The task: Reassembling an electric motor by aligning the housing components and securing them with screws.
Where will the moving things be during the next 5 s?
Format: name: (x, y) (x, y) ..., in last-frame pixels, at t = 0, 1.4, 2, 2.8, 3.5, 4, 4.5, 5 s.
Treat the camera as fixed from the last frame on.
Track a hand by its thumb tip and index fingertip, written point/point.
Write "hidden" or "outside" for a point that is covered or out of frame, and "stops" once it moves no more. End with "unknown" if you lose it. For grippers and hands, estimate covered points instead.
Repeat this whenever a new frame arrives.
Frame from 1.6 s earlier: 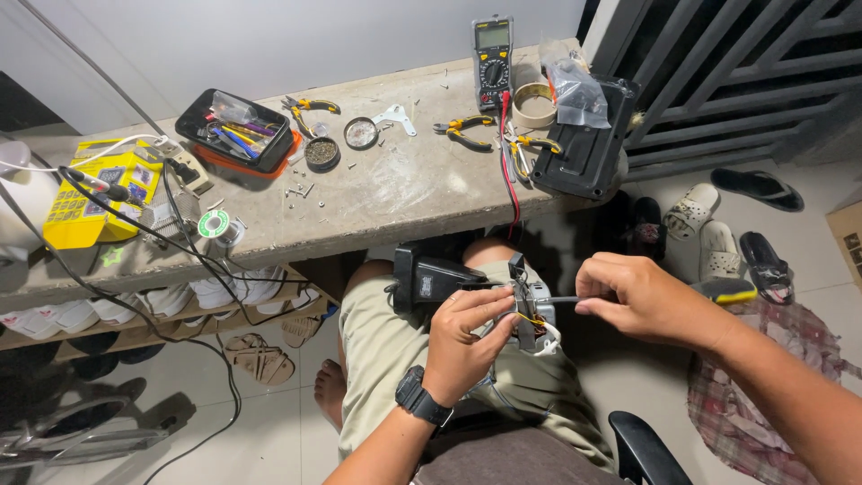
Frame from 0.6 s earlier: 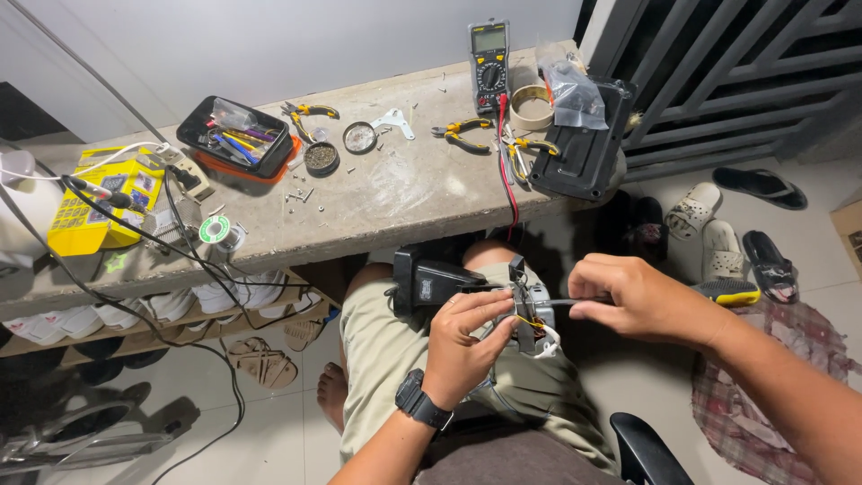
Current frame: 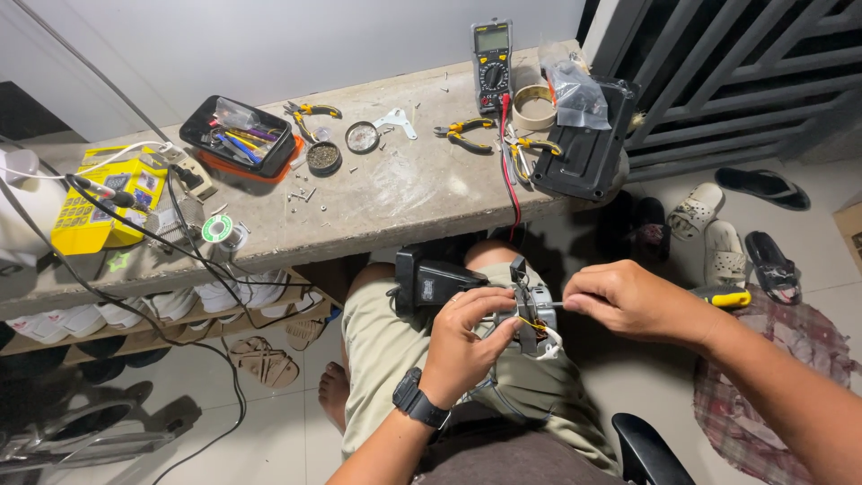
silver electric motor with black plastic mount: (533, 317) (524, 320) (524, 320) (538, 308) (528, 300) (524, 301) (518, 303) (496, 325)
long screwdriver with black and yellow handle: (655, 300) hidden hidden (666, 285) (647, 283) (632, 279) (623, 283) (619, 287)
right hand: (575, 305)/(574, 306) (584, 308)/(572, 300) (580, 314)/(568, 310) (572, 307)/(568, 301) (555, 294)/(565, 296) (561, 304)/(574, 288) (610, 299)/(597, 283) (613, 303)/(592, 284)

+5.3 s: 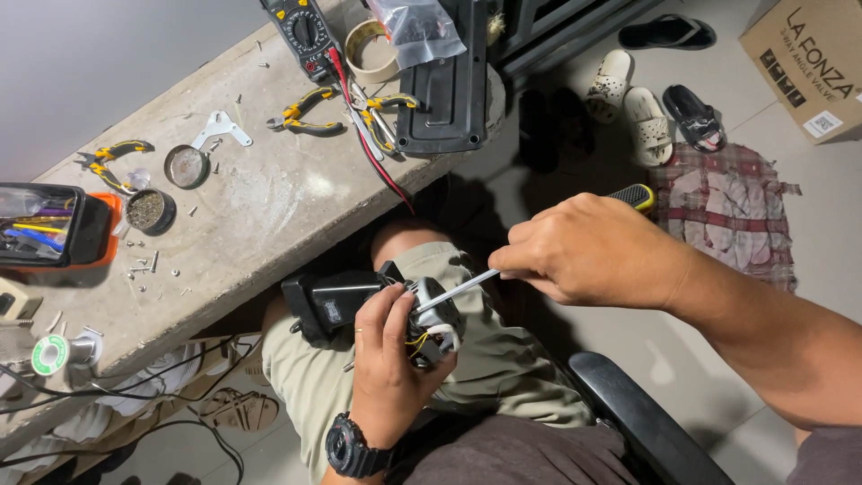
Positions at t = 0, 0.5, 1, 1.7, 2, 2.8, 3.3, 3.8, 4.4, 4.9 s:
silver electric motor with black plastic mount: (428, 321) (425, 335) (411, 357) (404, 426) (436, 457) outside (434, 474) (412, 425) (394, 383) (388, 371)
long screwdriver with black and yellow handle: (536, 252) (536, 261) (568, 266) (610, 311) (614, 409) (564, 434) (560, 416) (532, 330) (559, 258) (604, 232)
left hand: (445, 353)/(412, 293) (440, 366)/(418, 307) (430, 393)/(389, 334) (436, 472)/(380, 425) outside/(417, 465) outside outside outside/(374, 446) (425, 446)/(355, 388) (412, 434)/(352, 367)
right hand: (523, 274)/(509, 266) (518, 286)/(507, 277) (571, 275)/(551, 264) (605, 303)/(591, 305) (605, 395)/(594, 399) (577, 426)/(576, 413) (534, 413)/(535, 398) (515, 323)/(514, 318) (543, 250)/(541, 250) (599, 200)/(579, 217)

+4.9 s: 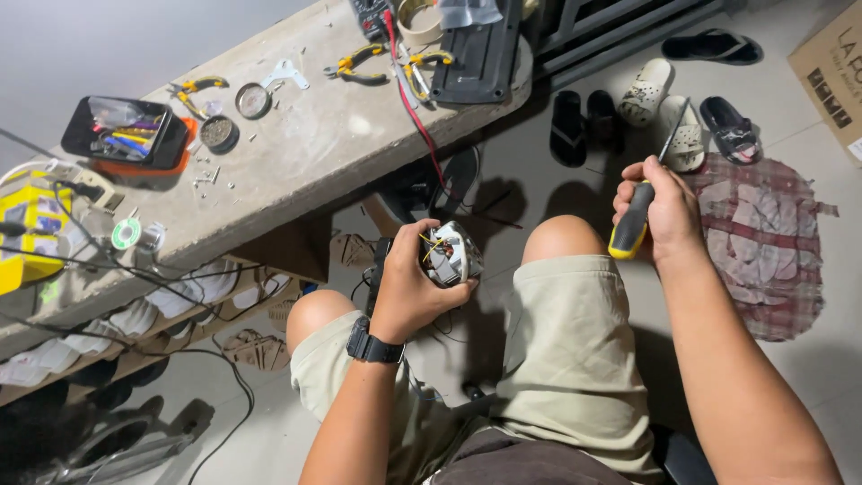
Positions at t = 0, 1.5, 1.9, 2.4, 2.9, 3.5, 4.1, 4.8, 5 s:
silver electric motor with black plastic mount: (448, 255) (339, 377) (328, 378) (317, 314) (399, 207) (393, 190) (358, 169) (386, 167) (406, 147)
long screwdriver with black and yellow handle: (649, 185) (525, 126) (534, 145) (517, 139) (399, 52) (408, 86) (438, 125) (429, 151) (440, 138)
small white plastic piece: hidden hidden hidden (474, 152) (378, 61) (343, 70) stops
left hand: (470, 285)/(437, 222) (333, 390)/(312, 360) (294, 393)/(267, 372) (350, 340)/(306, 280) (409, 235)/(386, 175) (407, 213)/(383, 166) (368, 206)/(359, 136) (381, 205)/(369, 118) (347, 190)/(339, 140)
right hand: (652, 156)/(631, 171) (539, 140)/(537, 146) (528, 158)/(527, 155) (485, 167)/(476, 147) (390, 70)/(393, 65) (389, 92)/(400, 90) (435, 119)/(418, 114) (407, 165)/(400, 141) (419, 133)/(412, 129)

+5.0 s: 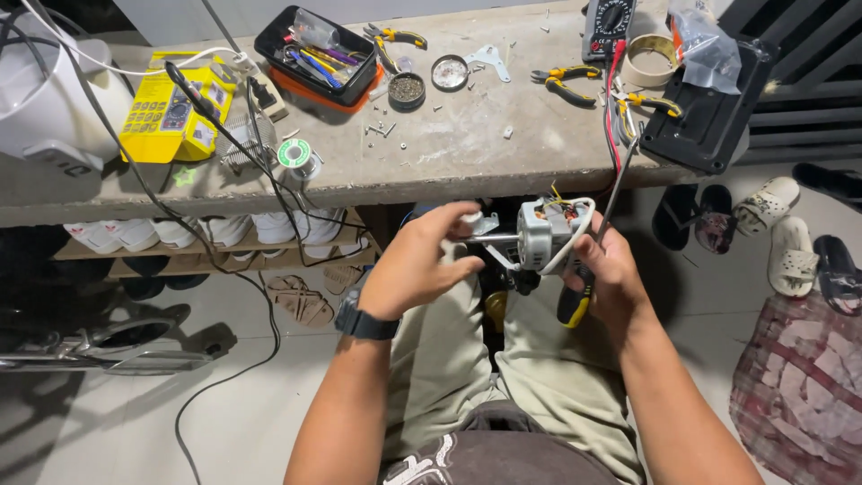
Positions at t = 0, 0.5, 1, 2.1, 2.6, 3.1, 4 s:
silver electric motor with black plastic mount: (552, 234) (540, 235) (534, 235) (526, 244) (525, 243) (526, 248) (517, 268)
long screwdriver with black and yellow handle: (597, 238) (583, 237) (580, 235) (568, 241) (563, 243) (568, 253) (571, 296)
left hand: (478, 270)/(482, 212) (466, 240)/(467, 242) (464, 254)/(458, 220) (529, 297)/(486, 227) (457, 240)/(473, 218) (428, 234)/(441, 224) (529, 321)/(502, 232)
right hand: (581, 234)/(558, 210) (571, 231)/(547, 216) (564, 238)/(544, 213) (564, 231)/(540, 233) (571, 211)/(543, 235) (563, 232)/(544, 234) (540, 304)/(558, 275)

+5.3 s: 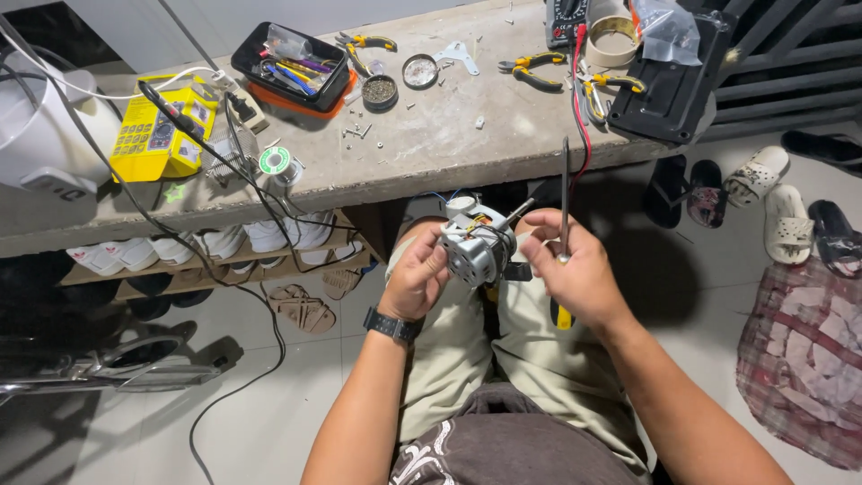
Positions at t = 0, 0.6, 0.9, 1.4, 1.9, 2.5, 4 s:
silver electric motor with black plastic mount: (477, 245) (509, 248) (496, 239) (466, 249) (453, 263) (493, 255) (411, 265)
long screwdriver with black and yellow handle: (564, 236) (564, 234) (542, 225) (531, 216) (529, 226) (570, 226) (614, 225)
left hand: (445, 242)/(459, 221) (474, 305)/(459, 244) (484, 314)/(472, 245) (452, 269)/(442, 247) (435, 233)/(473, 233) (472, 279)/(443, 227) (423, 255)/(451, 203)
right hand: (520, 246)/(523, 218) (549, 224)/(532, 211) (499, 252)/(510, 216) (511, 247)/(503, 208) (498, 260)/(498, 211) (508, 228)/(544, 210) (560, 248)/(547, 200)

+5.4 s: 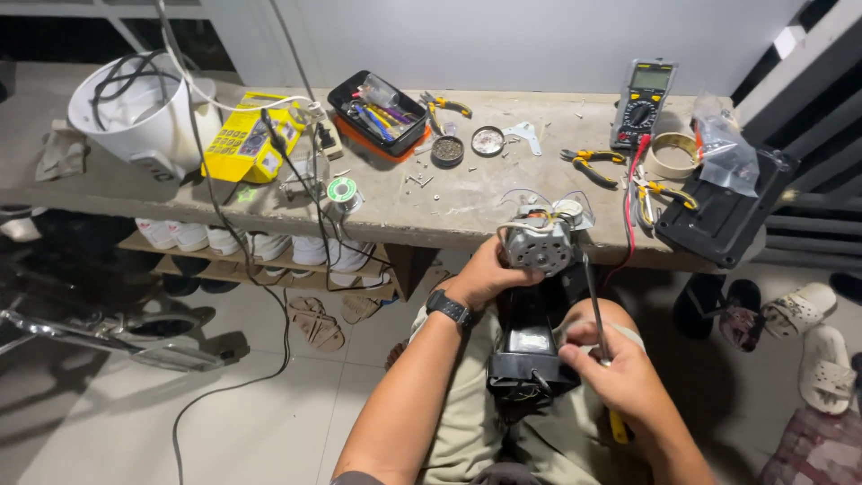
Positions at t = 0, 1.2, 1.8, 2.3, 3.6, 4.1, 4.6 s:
silver electric motor with black plastic mount: (539, 240) (518, 232) stops
long screwdriver with black and yellow handle: (602, 349) hidden (538, 222) (551, 219) (570, 227) (556, 214) (549, 209)
left hand: (532, 278)/(533, 241) (455, 227)/(450, 214) (428, 182)/(429, 176) (433, 167)/(431, 165) (421, 211)/(427, 203) (429, 193)/(436, 185) (442, 192)/(442, 192)

